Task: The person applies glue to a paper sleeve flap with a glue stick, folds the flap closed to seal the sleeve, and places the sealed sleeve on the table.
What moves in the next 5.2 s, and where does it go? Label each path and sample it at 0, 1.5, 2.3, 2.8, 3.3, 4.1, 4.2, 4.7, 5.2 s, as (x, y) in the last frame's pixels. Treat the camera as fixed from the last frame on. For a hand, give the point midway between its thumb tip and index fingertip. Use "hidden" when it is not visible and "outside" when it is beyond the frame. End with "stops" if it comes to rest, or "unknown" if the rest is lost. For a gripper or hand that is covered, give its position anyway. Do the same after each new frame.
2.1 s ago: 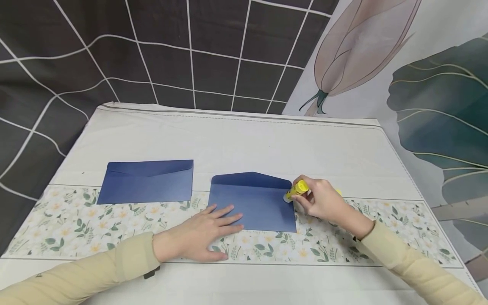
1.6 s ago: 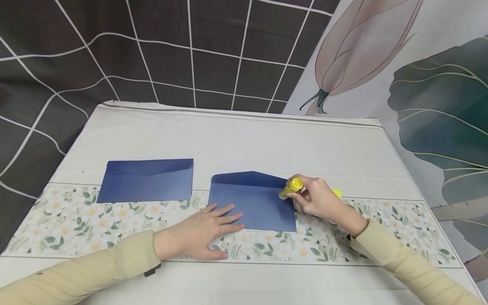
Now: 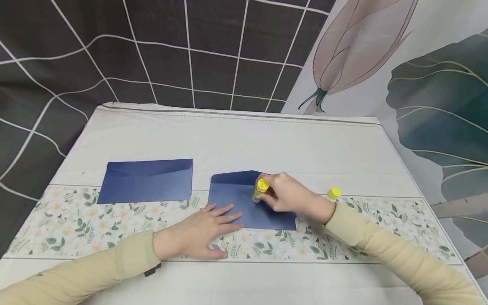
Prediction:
yellow glue stick: (260, 190) (214, 180) (221, 185) (223, 183) (241, 185) (279, 187) (284, 187) (299, 186) (295, 186)
right hand: (259, 193) (213, 184) (221, 190) (222, 188) (240, 190) (277, 191) (282, 191) (298, 189) (294, 190)

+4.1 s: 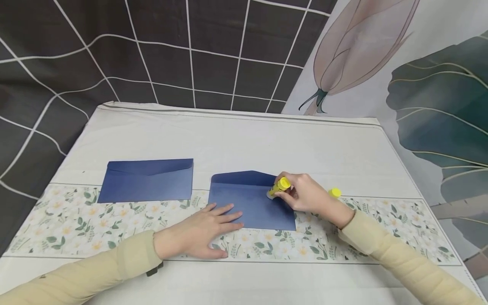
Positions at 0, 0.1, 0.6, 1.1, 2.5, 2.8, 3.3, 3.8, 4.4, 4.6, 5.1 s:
yellow glue stick: (279, 187) (284, 187) (299, 186) (295, 186) (257, 186) (252, 188) (259, 183) (262, 188) (255, 183) (241, 184) (239, 179)
right hand: (278, 192) (282, 191) (298, 190) (294, 190) (257, 191) (251, 193) (258, 188) (260, 192) (255, 187) (240, 187) (239, 182)

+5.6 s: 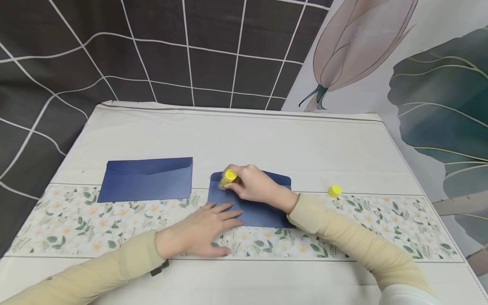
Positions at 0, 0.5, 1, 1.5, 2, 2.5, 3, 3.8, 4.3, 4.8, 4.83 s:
yellow glue stick: (227, 180) (236, 187) (266, 186) (294, 187) (306, 182) (290, 153) (274, 152) (262, 166) (263, 175) (265, 178) (265, 178)
left hand: (240, 238) (239, 239) (239, 236) (240, 220) (243, 191) (245, 187) (246, 190) (245, 199) (248, 204) (255, 207) (255, 208)
right hand: (226, 183) (235, 189) (265, 190) (293, 192) (306, 187) (292, 153) (276, 152) (264, 166) (265, 173) (267, 178) (267, 178)

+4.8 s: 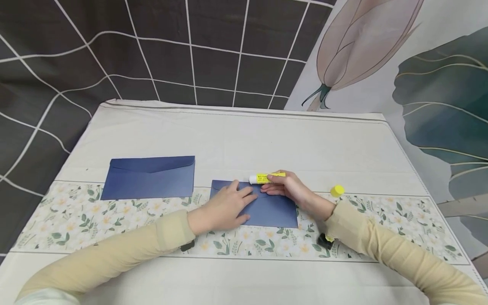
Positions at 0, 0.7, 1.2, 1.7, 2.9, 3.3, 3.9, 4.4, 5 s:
left hand: (257, 207) (258, 209) (260, 210) (256, 210) (237, 205) (232, 205) (227, 204) (263, 209) (264, 212)

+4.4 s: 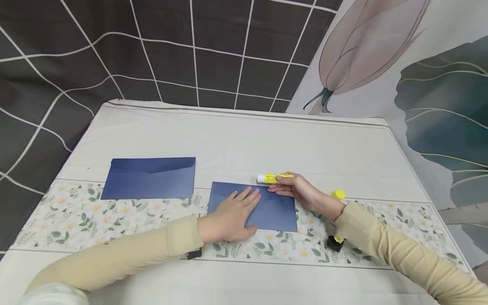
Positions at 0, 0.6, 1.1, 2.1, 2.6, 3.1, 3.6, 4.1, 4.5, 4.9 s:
yellow glue stick: (274, 179) (268, 181) (267, 171) (266, 175) (264, 176) (264, 181) (264, 182) (269, 178) (281, 166) (274, 176)
left hand: (262, 212) (264, 215) (269, 217) (241, 214) (226, 209) (224, 208) (224, 208) (228, 196) (228, 198) (234, 197)
right hand: (278, 179) (271, 182) (270, 171) (270, 176) (267, 177) (268, 182) (268, 183) (271, 178) (283, 169) (279, 178)

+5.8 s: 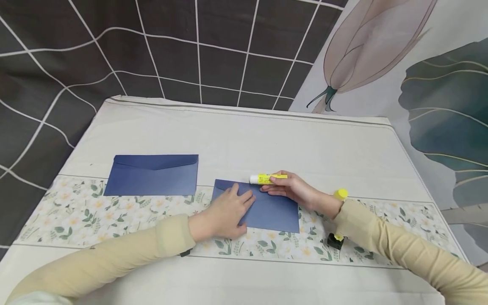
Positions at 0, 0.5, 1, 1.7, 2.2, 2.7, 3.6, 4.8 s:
yellow glue stick: (268, 179) (268, 182) (271, 184) (281, 184) (290, 184) (290, 184) (282, 183) (288, 174)
left hand: (255, 212) (263, 215) (262, 215) (243, 211) (228, 203) (253, 208) (264, 211) (255, 203)
right hand: (272, 179) (273, 183) (275, 185) (286, 187) (295, 186) (295, 186) (286, 183) (292, 176)

